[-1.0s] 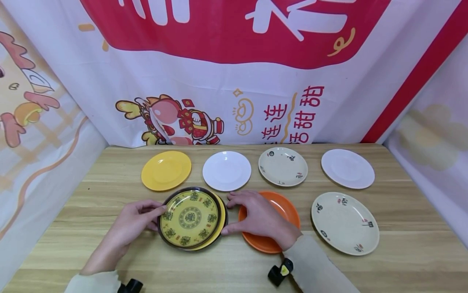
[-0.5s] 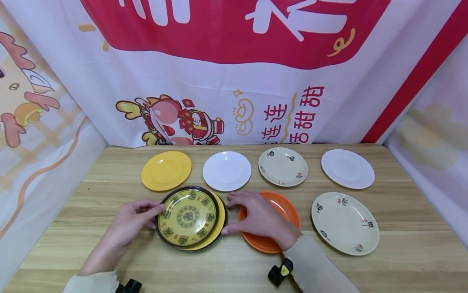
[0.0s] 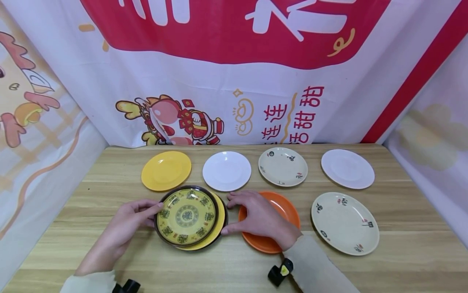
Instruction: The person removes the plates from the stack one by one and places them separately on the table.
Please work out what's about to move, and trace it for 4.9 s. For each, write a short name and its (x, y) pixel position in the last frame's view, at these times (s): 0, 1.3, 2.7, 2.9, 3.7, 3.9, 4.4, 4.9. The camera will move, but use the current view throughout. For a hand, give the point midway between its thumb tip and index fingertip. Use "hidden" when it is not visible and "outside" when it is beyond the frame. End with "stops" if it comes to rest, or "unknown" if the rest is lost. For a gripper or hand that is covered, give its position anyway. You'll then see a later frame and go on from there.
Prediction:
yellow patterned plate with dark rim: (186, 216) (154, 210) (118, 231) stops
left hand: (162, 206) (125, 209) (89, 232) unknown

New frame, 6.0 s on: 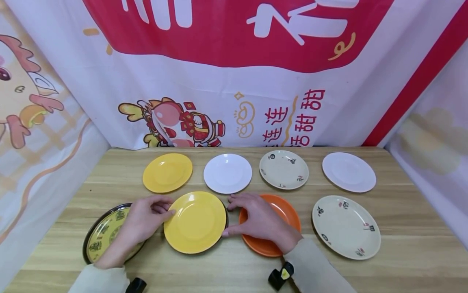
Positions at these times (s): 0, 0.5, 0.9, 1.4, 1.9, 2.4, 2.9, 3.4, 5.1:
plain yellow plate: (195, 222) (191, 218) (190, 219) (190, 218) (190, 219) (188, 218) (184, 210) (179, 206) hidden
left hand: (171, 206) (166, 201) (165, 202) (165, 203) (165, 203) (162, 203) (158, 200) (148, 200) unknown

